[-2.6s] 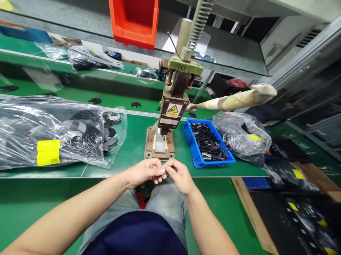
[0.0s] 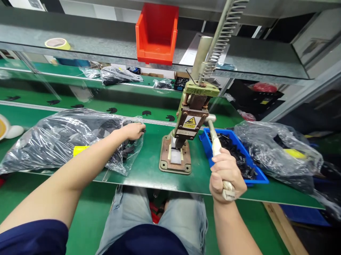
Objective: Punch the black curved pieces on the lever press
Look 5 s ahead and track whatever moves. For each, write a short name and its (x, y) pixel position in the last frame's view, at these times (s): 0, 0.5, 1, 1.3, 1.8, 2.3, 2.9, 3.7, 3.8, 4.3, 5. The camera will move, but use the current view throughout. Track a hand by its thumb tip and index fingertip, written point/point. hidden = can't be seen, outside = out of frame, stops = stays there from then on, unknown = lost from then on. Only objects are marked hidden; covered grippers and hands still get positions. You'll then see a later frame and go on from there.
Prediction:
tape-wrapped press lever: (218, 152) (219, 153) (220, 155) (220, 155) (219, 153) (219, 152) (218, 153) (218, 152) (218, 152) (218, 151) (263, 117)
black curved piece: (142, 131) (159, 147) (174, 151) (177, 150) (174, 145) (176, 149) (176, 149) (176, 149) (176, 149) (176, 149) (173, 166)
black curved piece: hidden hidden hidden hidden hidden (131, 132) (150, 141) (168, 147) (169, 147) (169, 147) (165, 164)
left hand: (142, 134)/(145, 133) (159, 150)/(157, 148) (176, 146)/(168, 148) (178, 148)/(171, 148) (176, 149)/(176, 148) (129, 137)/(131, 130) (155, 137)/(149, 140) (173, 146)/(168, 147) (174, 146)/(168, 147) (175, 147)/(168, 147) (171, 160)/(162, 162)
right hand: (213, 172)/(214, 179) (213, 173)/(214, 179) (212, 173)/(214, 179) (213, 173)/(214, 180) (213, 171)/(215, 178) (214, 171)/(214, 178) (213, 171)/(214, 178) (214, 173)/(214, 178) (214, 172)/(215, 178) (218, 171)/(217, 176) (174, 169)/(174, 161)

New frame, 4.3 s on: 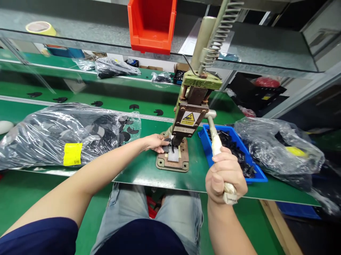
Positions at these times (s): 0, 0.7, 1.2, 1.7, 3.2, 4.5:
tape-wrapped press lever: (218, 151) (275, 113) stops
black curved piece: (173, 148) (169, 165) (168, 172) (171, 178) hidden hidden
black curved piece: (166, 144) (161, 162) (162, 168) (164, 177) hidden hidden
small black clip: hidden hidden hidden hidden (226, 134) (183, 183)
left hand: (173, 144)/(166, 144) (167, 159)/(158, 160) (170, 165)/(161, 166) (170, 168)/(160, 174) (157, 174)/(151, 179) (177, 189)/(180, 180)
right hand: (217, 173)/(216, 178) (170, 167)/(171, 159) (170, 172)/(170, 168) (170, 178)/(169, 177) (225, 133)/(227, 130) (188, 183)/(188, 182)

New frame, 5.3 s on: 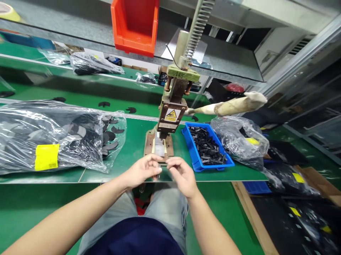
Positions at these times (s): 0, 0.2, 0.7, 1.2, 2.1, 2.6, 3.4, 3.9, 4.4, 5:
tape-wrapped press lever: (228, 108) (228, 108) (211, 132) (195, 139) stops
small black clip: (163, 164) (156, 143) (160, 142) hidden hidden hidden hidden hidden hidden hidden
black curved piece: hidden hidden hidden hidden (133, 127) (157, 141) (158, 137) (159, 139) stops
black curved piece: hidden hidden hidden hidden hidden hidden hidden (113, 119) (128, 134) (137, 137)
left hand: (162, 169)/(160, 163) (154, 145)/(153, 145) (157, 142)/(159, 144) (124, 128)/(127, 124) (140, 130)/(131, 131) (160, 139)/(154, 139) (162, 140)/(159, 139) (110, 123)/(113, 118) (126, 133)/(132, 132) (138, 139)/(134, 139)
right hand: (172, 168)/(170, 166) (216, 134)/(225, 124) (202, 138)/(205, 144) (189, 155)/(192, 162) stops

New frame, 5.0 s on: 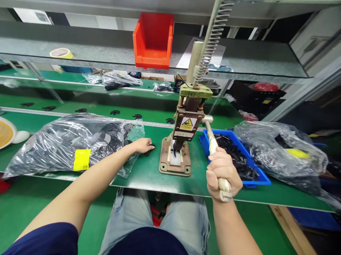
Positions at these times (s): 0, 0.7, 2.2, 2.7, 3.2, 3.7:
tape-wrapped press lever: (215, 151) (215, 151) (252, 117) stops
black curved piece: (175, 150) (175, 150) (174, 176) (176, 179) (176, 179) (182, 181)
black curved piece: (152, 145) (168, 148) (167, 171) (169, 177) (171, 179) (183, 182)
left hand: (154, 147)/(150, 147) (171, 149)/(166, 147) (174, 171)/(165, 170) (178, 174)/(168, 173) (174, 173)/(165, 174) (167, 168)/(162, 173)
right hand: (208, 168)/(211, 176) (208, 168)/(211, 176) (170, 174)/(171, 172) (175, 179)/(174, 178) (176, 182)/(173, 179) (190, 175)/(187, 175)

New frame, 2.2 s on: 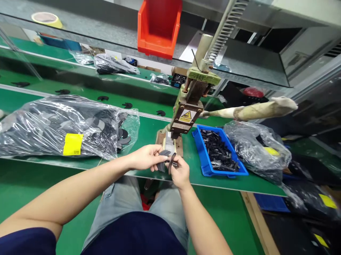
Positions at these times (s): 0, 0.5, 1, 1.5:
black curved piece: (171, 163) (173, 166) (173, 166) (177, 168)
black curved piece: (164, 159) (165, 164) (167, 166) (178, 169)
left hand: (172, 159)/(162, 158) (175, 162)/(165, 161) (170, 161)/(162, 162) (164, 157)/(158, 161)
right hand: (166, 162)/(167, 161) (170, 166)/(169, 166) (171, 169)/(168, 167) (184, 164)/(182, 164)

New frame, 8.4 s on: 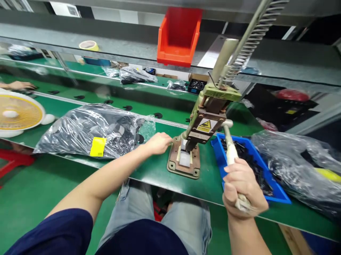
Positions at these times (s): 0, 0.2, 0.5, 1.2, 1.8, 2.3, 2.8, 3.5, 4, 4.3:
black curved piece: hidden hidden (142, 143) (161, 151) (179, 150) (186, 150) (184, 151) (184, 152) (187, 151) (187, 151)
left hand: (168, 143)/(172, 143) (146, 138)/(150, 134) (141, 150)/(141, 144) (157, 150)/(164, 147) (181, 147)/(174, 149) (187, 150)/(184, 150) (187, 151)/(186, 150) (182, 143)/(178, 149) (161, 131)/(160, 132) (144, 142)/(147, 136)
right hand: (225, 180)/(227, 189) (227, 180)/(227, 189) (227, 179)/(228, 188) (228, 180)/(228, 190) (230, 182)/(229, 191) (232, 183)/(229, 190) (229, 183)/(229, 191) (230, 183)/(229, 191) (230, 182)/(228, 189) (230, 180)/(228, 187)

